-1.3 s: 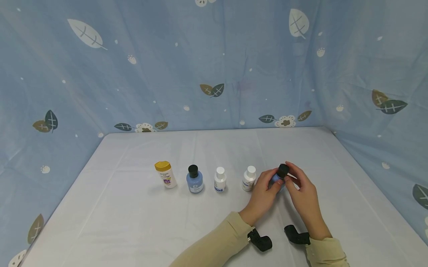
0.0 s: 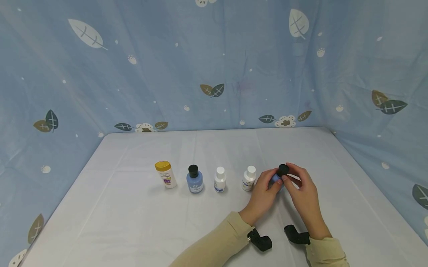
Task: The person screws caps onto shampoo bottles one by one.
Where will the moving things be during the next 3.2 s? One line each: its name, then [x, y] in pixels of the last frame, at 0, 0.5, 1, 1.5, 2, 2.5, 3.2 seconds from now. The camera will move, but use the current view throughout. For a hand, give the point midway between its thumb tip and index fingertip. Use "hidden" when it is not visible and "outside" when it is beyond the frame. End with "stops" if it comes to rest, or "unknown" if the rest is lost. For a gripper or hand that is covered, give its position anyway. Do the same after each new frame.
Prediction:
right hand: [285, 171] [286, 172] [285, 172] [285, 172] [284, 173] [284, 172] [295, 164]

